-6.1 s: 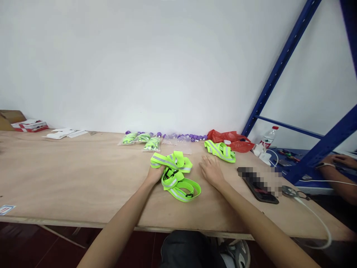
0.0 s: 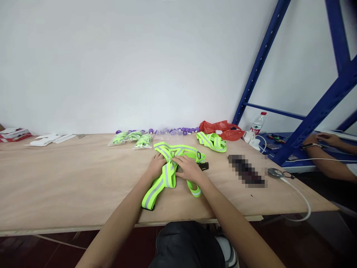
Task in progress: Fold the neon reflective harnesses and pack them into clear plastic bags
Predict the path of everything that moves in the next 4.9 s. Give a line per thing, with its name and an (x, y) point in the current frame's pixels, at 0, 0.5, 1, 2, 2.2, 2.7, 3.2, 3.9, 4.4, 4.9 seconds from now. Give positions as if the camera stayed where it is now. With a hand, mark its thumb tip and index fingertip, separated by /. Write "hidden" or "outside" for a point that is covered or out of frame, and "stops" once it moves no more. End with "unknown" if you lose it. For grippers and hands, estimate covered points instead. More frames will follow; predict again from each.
left hand: (170, 164)/(173, 159) (154, 151)/(158, 151) (143, 150)/(143, 156) (147, 148)/(150, 144) (155, 152)/(158, 149) (162, 160)/(167, 158) (160, 159)/(163, 159) (156, 159)/(157, 162) (156, 159)/(154, 163) (153, 158)/(152, 162)
right hand: (175, 172)/(170, 160) (191, 162)/(180, 155) (193, 161)/(187, 154) (189, 161)/(186, 160) (188, 161)/(186, 161) (191, 157)/(188, 157) (180, 157)/(176, 153) (185, 159)/(183, 159) (179, 161)/(180, 166) (180, 158)/(184, 169)

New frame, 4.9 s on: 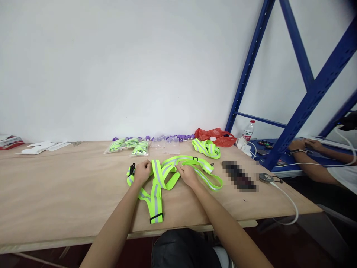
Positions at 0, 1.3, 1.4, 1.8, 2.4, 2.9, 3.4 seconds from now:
left hand: (149, 165)/(149, 169) (151, 165)/(153, 168) (151, 165)/(153, 167) (151, 165)/(155, 165) (157, 166)/(159, 167) (154, 165)/(155, 164) (138, 158)/(140, 155)
right hand: (176, 165)/(180, 176) (178, 166)/(181, 175) (176, 166)/(181, 176) (178, 165)/(181, 173) (178, 172)/(178, 176) (182, 166)/(183, 175) (184, 165)/(187, 173)

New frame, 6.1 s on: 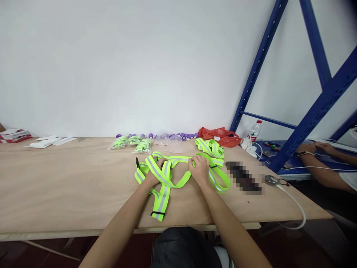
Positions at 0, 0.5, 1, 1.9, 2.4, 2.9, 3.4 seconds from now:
neon green reflective harness: (170, 173) (169, 172) (170, 174) (169, 178) (170, 181) (172, 185) (171, 184)
left hand: (168, 171)/(170, 163) (155, 165)/(157, 162) (152, 155)/(155, 153) (149, 164)/(150, 158) (148, 159)/(147, 161) (140, 147)/(134, 149) (129, 150)/(126, 144)
right hand: (191, 159)/(190, 162) (185, 166)/(185, 169) (186, 162)/(186, 162) (195, 165)/(191, 165) (195, 166)/(192, 163) (216, 148)/(212, 143) (222, 145)/(221, 145)

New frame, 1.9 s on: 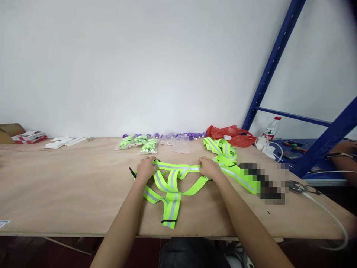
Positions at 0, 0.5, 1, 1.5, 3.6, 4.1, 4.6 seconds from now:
neon green reflective harness: (176, 181) (177, 184) (180, 191) (178, 191) (185, 209) (196, 246) (221, 247)
left hand: (155, 165)/(156, 160) (154, 161)/(153, 163) (144, 150)/(138, 152) (132, 154)/(129, 147) (79, 188)/(83, 194) outside outside
right hand: (204, 167)/(200, 167) (205, 169)/(201, 166) (229, 150)/(224, 145) (237, 147)/(236, 147) (249, 131)/(249, 140) (276, 122)/(280, 121) (286, 93)/(288, 91)

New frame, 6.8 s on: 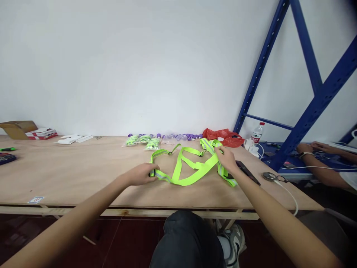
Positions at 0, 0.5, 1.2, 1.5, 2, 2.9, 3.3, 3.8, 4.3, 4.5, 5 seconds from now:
neon green reflective harness: (187, 165) (182, 167) (179, 169) (177, 170) (178, 169) (174, 171) (174, 171) (173, 172) (172, 172) stops
left hand: (157, 177)/(159, 173) (153, 183)/(157, 174) (153, 179)/(162, 171) (203, 199)/(210, 192) (201, 197)/(202, 191) (193, 195)/(198, 185) (192, 195)/(193, 186) (189, 192)/(192, 189) (189, 193)/(194, 187) (192, 192)/(195, 183) (116, 165)/(114, 169)
right hand: (215, 148)/(214, 151) (203, 173)/(201, 173) (238, 182)/(239, 187) (228, 175)/(233, 181) (241, 165)/(243, 166) (204, 195)/(197, 189) (219, 191)/(217, 177) (215, 191)/(210, 184) (217, 189)/(211, 182) stops

